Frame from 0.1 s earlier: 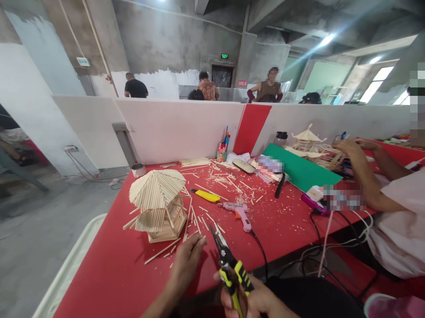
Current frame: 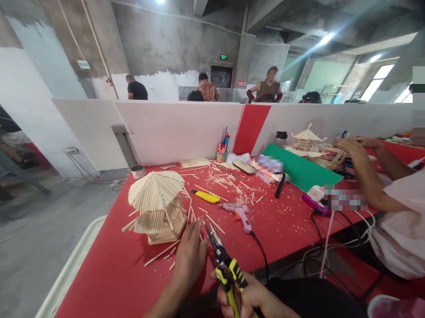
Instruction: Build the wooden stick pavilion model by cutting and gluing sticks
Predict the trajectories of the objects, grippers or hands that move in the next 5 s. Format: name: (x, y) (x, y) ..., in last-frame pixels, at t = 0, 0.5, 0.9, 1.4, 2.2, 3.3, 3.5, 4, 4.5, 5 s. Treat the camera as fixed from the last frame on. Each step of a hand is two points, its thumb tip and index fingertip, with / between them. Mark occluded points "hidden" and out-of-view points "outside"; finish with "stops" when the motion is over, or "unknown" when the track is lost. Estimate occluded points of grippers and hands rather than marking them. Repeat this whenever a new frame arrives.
yellow and black snips: (222, 258) (221, 265) (219, 274) (221, 275) (206, 262) (190, 294) (198, 299) (208, 247) stops
short wooden stick: hidden hidden hidden hidden (183, 250) (170, 283) (173, 285) (146, 263) (136, 246) (130, 239)
left hand: (206, 236)/(206, 225) (200, 230)/(200, 226) (202, 233)/(208, 243) (206, 247)/(208, 249) (191, 250)/(193, 249) (176, 284)/(178, 285) (176, 288)/(180, 284) (148, 265)/(148, 269) (142, 257)/(139, 261) (127, 246)/(135, 247)
right hand: (244, 317)/(215, 277) outside/(217, 287) outside/(221, 299) (237, 313)/(217, 267) (221, 306)/(214, 252) outside/(198, 279) outside/(204, 287) (215, 263)/(219, 240) (135, 249)/(135, 256) (133, 234)/(128, 238)

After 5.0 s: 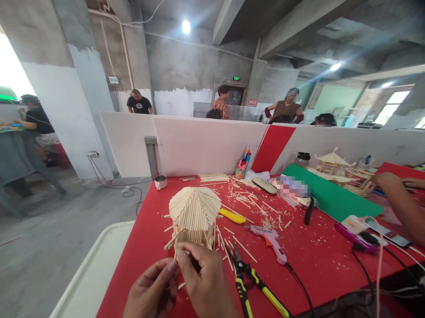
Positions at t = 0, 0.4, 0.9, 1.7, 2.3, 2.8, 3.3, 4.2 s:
pink glue gun: (270, 238) (270, 238) (270, 238) (270, 238) (270, 238) (269, 239) (256, 239) (215, 239)
short wooden stick: (176, 254) (172, 248) (170, 247) (171, 247) (173, 246) (172, 250) (174, 254) (171, 257)
left hand: (176, 263)/(178, 264) (171, 254)/(173, 261) (175, 253)/(173, 260) (173, 251)/(176, 261) (177, 253)/(176, 257) (176, 257)/(174, 258) (174, 263)/(176, 264) (170, 267)/(175, 267)
right hand: (182, 250)/(173, 253) (180, 271)/(170, 253) (182, 271)/(172, 247) (184, 267)/(171, 246) (198, 266)/(185, 248) (277, 250)/(280, 246) unknown

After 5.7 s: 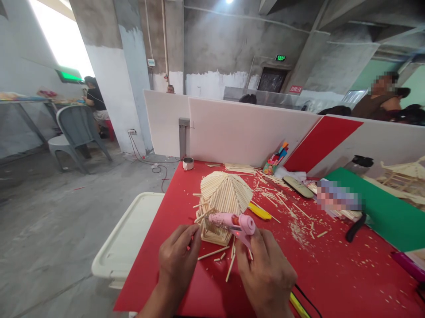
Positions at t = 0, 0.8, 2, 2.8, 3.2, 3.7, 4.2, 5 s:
pink glue gun: (238, 224) (237, 227) (303, 243) (323, 258) stops
left hand: (198, 232)/(202, 231) (198, 229)/(202, 229) (199, 223)/(201, 226) (198, 223)/(201, 227) (198, 225)/(201, 224) (198, 227)/(202, 222) (197, 225)/(201, 226) (202, 224)/(202, 226)
right hand: (243, 235)/(246, 223) (244, 240)/(247, 227) (288, 253)/(300, 254) (242, 257)/(233, 236) (211, 231)/(203, 215) (207, 233)/(200, 219) (211, 231)/(203, 217) (216, 236)/(205, 224)

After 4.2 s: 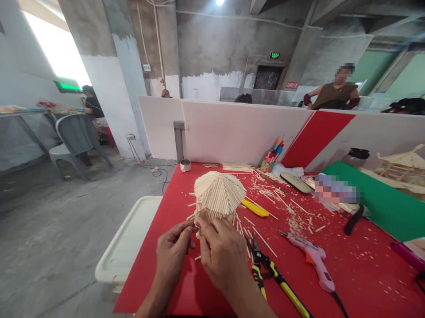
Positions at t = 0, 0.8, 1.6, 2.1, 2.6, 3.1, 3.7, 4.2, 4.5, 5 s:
right hand: (205, 231)/(197, 217) (210, 236)/(199, 224) (206, 238)/(197, 226) (201, 234)/(192, 218) (200, 232)/(192, 218) (207, 231)/(200, 216) (213, 234)/(205, 221) (209, 233)/(210, 241) (211, 236)/(209, 245) (215, 241)/(211, 250)

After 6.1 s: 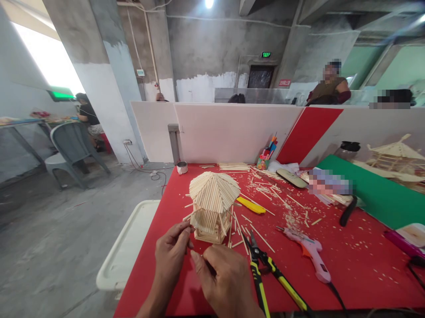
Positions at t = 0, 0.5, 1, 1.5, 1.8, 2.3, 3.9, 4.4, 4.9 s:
left hand: (191, 228)/(193, 226) (191, 226)/(194, 226) (192, 224)/(194, 227) (191, 228)/(194, 224) (191, 227)/(194, 224) (189, 228)/(193, 225) (184, 237)/(182, 232) (190, 240)/(190, 229) (198, 248)/(201, 239)
right hand: (198, 254)/(204, 270) (195, 273)/(192, 282) (200, 270)/(194, 255) (196, 244)/(189, 219) (196, 242)/(190, 219) (202, 243)/(195, 218) (198, 256)/(203, 261) (224, 270)/(219, 266) (226, 269)/(221, 261)

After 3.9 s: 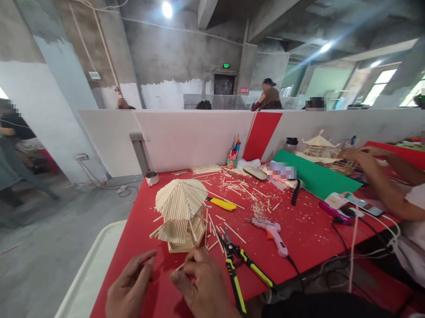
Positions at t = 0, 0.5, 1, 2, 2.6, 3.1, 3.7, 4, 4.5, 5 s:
long wooden stick: (235, 232) (235, 232) (235, 232) (235, 232) (233, 229) (231, 226) (197, 268) (185, 267) (185, 277) (184, 268)
left hand: (153, 259)/(153, 253) (165, 259)/(165, 247) (174, 266)/(178, 254) (203, 264)/(204, 265) (210, 266)/(211, 267) (202, 269)/(203, 272) (197, 267)/(199, 277) (189, 268)/(187, 273) (196, 282)/(196, 293) (188, 263)/(184, 277)
right hand: (171, 275)/(177, 280) (202, 281)/(197, 278) (204, 279)/(199, 272) (233, 257)/(226, 254) (236, 225)/(234, 229) (246, 236)/(242, 236) (195, 292)/(189, 303) (192, 285)/(186, 301) (201, 287)/(193, 277) (191, 281)/(183, 290)

